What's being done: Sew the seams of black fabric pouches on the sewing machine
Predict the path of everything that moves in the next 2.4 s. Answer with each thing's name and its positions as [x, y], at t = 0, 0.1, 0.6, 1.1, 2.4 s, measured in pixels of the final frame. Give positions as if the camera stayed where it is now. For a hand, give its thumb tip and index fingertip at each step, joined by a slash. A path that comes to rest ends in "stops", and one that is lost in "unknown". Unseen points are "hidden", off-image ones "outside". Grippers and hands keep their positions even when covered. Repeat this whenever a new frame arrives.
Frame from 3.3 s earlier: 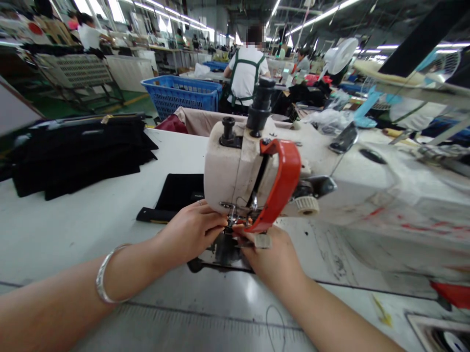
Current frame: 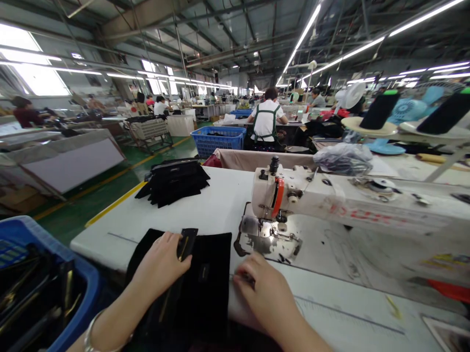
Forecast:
black zippered fabric pouch: [187, 282] [179, 283] [222, 303] [233, 313] [243, 306]
metal thread snips: [246, 279] [244, 270] [291, 296] [291, 300] [325, 286]
left hand: [186, 253]/[184, 242] [184, 256]/[191, 243] [211, 268]/[216, 248] [220, 292]/[225, 271] [225, 278]/[218, 265]
right hand: [242, 278]/[239, 281] [235, 269]/[231, 267] [266, 297]/[265, 288] [260, 305]/[267, 302] [283, 289]/[287, 290]

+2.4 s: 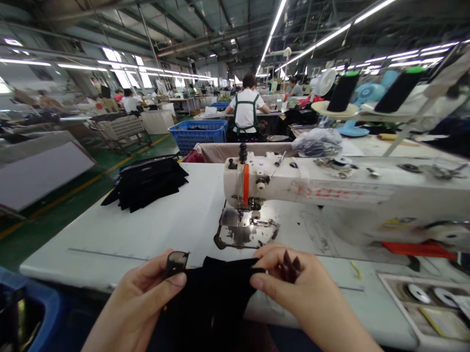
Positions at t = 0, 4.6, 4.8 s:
black zippered fabric pouch: [213, 303] [213, 226] [211, 225]
metal thread snips: [291, 267] [264, 226] [264, 226]
left hand: [190, 279]/[186, 265] [232, 240]/[244, 224] [238, 258]/[244, 226]

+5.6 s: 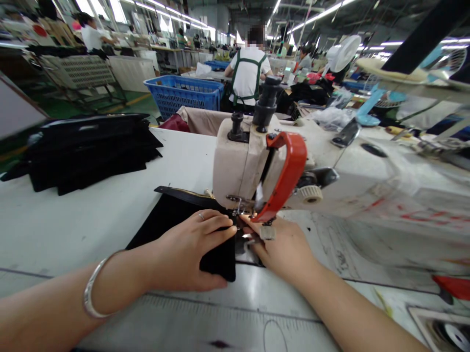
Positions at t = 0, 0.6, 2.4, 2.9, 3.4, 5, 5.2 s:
black zippered fabric pouch: [187, 228] [187, 229] [194, 216] [198, 217] [193, 215] [190, 193] [188, 195]
metal thread snips: [277, 251] [277, 251] [261, 285] [263, 282] [253, 281] [251, 259] [251, 260]
right hand: [258, 232]/[249, 225] [278, 216]/[282, 227] [251, 273]/[236, 268] [256, 268]/[239, 263] [250, 275]/[234, 256] [252, 248]/[238, 234] [251, 250]/[237, 234]

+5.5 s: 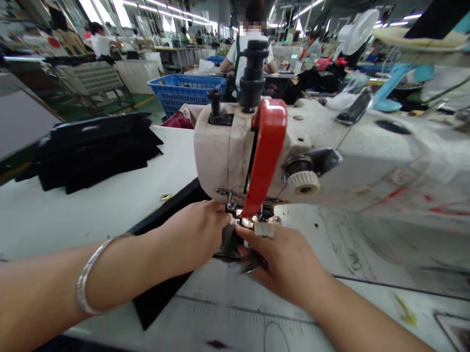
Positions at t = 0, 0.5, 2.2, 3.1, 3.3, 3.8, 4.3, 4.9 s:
black zippered fabric pouch: [173, 249] [177, 276] [192, 282] [200, 279] [200, 279] [199, 272] [183, 263] [193, 267]
metal thread snips: [252, 262] [243, 270] [243, 282] [243, 278] [249, 277] [250, 283] [248, 327] outside
left hand: [215, 230]/[220, 237] [227, 222]/[231, 225] [172, 231]/[175, 224] [217, 230]/[233, 234] [222, 237]/[236, 240] [197, 262]/[207, 223] [153, 275]/[164, 238] [187, 330]/[227, 308]
right hand: [250, 249]/[238, 234] [247, 260]/[227, 231] [247, 260]/[239, 263] [248, 268]/[234, 251] [249, 267]/[235, 256] [255, 281]/[241, 270] [236, 255]/[226, 263] outside

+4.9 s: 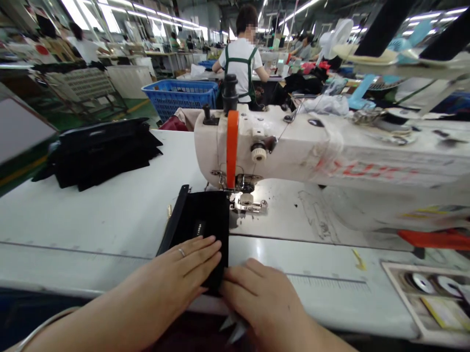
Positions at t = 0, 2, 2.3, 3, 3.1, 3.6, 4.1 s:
black zippered fabric pouch: [195, 238] [194, 241] [198, 222] [202, 203] stops
metal thread snips: [235, 327] hidden hidden [242, 277] [238, 279] [240, 283] [241, 285]
left hand: [193, 282]/[223, 265] [218, 233]/[228, 222] [213, 254]/[222, 239] [217, 232]/[224, 238] [214, 230]/[224, 230] [218, 239]/[228, 244] [214, 243]/[225, 246]

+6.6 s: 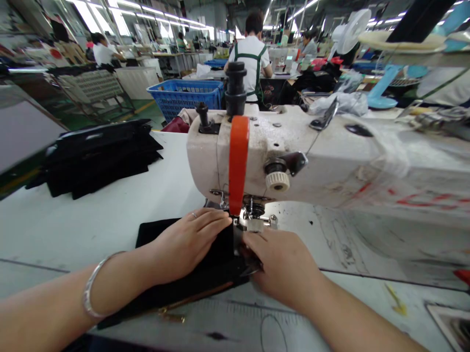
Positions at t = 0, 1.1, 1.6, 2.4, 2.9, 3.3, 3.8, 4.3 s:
black zippered fabric pouch: [184, 266] [183, 252] [183, 249] [179, 251] [185, 228] [185, 214] [186, 213] [186, 201]
metal thread snips: [250, 262] hidden hidden [249, 277] [246, 259] [261, 249] [264, 244] [266, 242]
left hand: [212, 233]/[229, 223] [206, 237]/[234, 226] [206, 236]/[233, 226] [223, 284]/[234, 254] [218, 256]/[233, 232] [218, 242]/[231, 224] [217, 239]/[231, 222] [214, 227]/[222, 224]

